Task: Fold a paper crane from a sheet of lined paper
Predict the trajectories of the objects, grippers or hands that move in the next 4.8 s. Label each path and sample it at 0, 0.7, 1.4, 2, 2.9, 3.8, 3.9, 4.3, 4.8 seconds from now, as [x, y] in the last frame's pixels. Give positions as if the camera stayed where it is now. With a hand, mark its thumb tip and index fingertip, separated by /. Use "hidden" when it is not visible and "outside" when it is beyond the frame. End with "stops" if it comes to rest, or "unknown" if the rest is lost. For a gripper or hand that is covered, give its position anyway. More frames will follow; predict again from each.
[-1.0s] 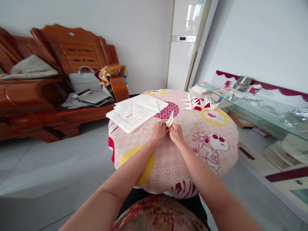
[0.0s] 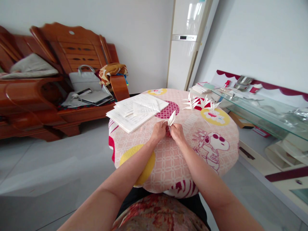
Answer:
white paper crane: [171, 119] [171, 121] [172, 128] [173, 128] [171, 128] stops
left hand: [165, 123]/[166, 130] [164, 124]/[168, 126] [167, 134]/[168, 122] [166, 127]/[169, 127] [170, 126]/[170, 127] stops
right hand: [170, 123]/[167, 130] [173, 126]/[171, 128] [177, 130]/[172, 124] [179, 126]/[175, 127] [172, 128]/[171, 130] stops

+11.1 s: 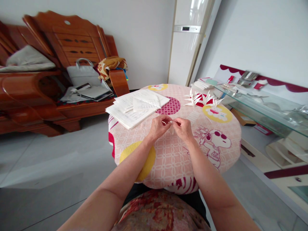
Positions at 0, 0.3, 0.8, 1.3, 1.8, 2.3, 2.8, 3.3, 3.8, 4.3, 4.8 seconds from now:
white paper crane: [171, 123] [171, 123] [171, 122] [187, 114] [202, 107] stops
left hand: [169, 124]/[171, 122] [166, 124]/[171, 122] [165, 120]/[169, 117] [163, 121]/[168, 120] [174, 133]/[180, 134] [179, 129]/[184, 131] [172, 125]/[177, 126] [166, 119]/[171, 120] [164, 118]/[167, 119] [167, 121]/[171, 122] [168, 125]/[173, 125]
right hand: [173, 123]/[172, 126] [173, 123]/[172, 127] [175, 122]/[172, 123] [190, 116]/[187, 115] [205, 109]/[201, 107] [204, 108]/[202, 106] [212, 109]/[212, 107] [180, 117]/[176, 117] [178, 119]/[174, 118] [178, 119]/[174, 118] [181, 117]/[178, 117]

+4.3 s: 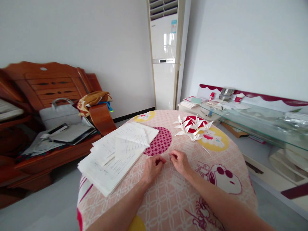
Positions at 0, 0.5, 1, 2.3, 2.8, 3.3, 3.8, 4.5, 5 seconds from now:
square sheet of lined paper: [135, 133] [135, 133] [135, 133] [136, 136] [133, 135] [156, 146] [157, 146] [171, 154] [175, 162]
left hand: [160, 163]/[165, 163] [163, 169]/[168, 166] [163, 170]/[169, 167] [144, 149]/[143, 143] [137, 143]/[139, 142] [159, 156]/[162, 155] [159, 158]/[162, 158] [154, 157]/[159, 155] [164, 170]/[166, 172]
right hand: [173, 156]/[168, 156] [176, 154]/[172, 154] [176, 155]/[172, 155] [172, 152]/[169, 153] [173, 152]/[169, 152] [173, 150]/[167, 148] [170, 156]/[165, 155] [183, 151]/[186, 153] [185, 157]/[181, 153]

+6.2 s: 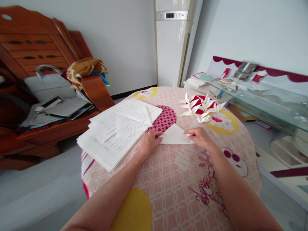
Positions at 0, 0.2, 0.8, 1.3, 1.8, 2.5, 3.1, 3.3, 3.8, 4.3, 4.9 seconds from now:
left hand: [161, 138]/[163, 133] [161, 137]/[163, 133] [160, 137]/[162, 133] [160, 136]/[164, 130] [169, 139]/[175, 135] [171, 140]/[175, 138] [172, 140]/[176, 135] [172, 139]/[176, 134] [172, 142]/[175, 134] [155, 143]/[164, 134] [159, 135]/[162, 131]
right hand: [190, 137]/[183, 134] [190, 137]/[183, 133] [191, 137]/[184, 132] [190, 137]/[184, 132] [189, 137]/[184, 132] [177, 142]/[175, 143] [201, 145]/[199, 147] [208, 144]/[206, 145] [182, 140]/[181, 142] [183, 141]/[181, 142] [183, 137]/[183, 138]

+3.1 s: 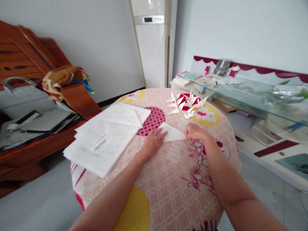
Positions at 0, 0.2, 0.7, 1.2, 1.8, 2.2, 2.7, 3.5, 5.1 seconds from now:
square sheet of lined paper: [170, 133] [170, 133] [165, 133] [163, 134] [164, 134] [163, 134] [169, 130] [171, 139] [165, 144]
left hand: [163, 138]/[167, 132] [162, 138]/[167, 132] [164, 140]/[166, 132] [147, 143]/[155, 133] [149, 135]/[152, 131] [149, 135]/[153, 131] [151, 135]/[154, 131] [153, 140]/[158, 130] [148, 146]/[159, 143]
right hand: [189, 139]/[188, 141] [195, 137]/[194, 138] [172, 137]/[171, 139] [173, 137]/[171, 139] [172, 134]/[172, 134] [172, 134]/[172, 134] [175, 126]/[175, 114] [178, 125]/[178, 124] [180, 137]/[165, 134]

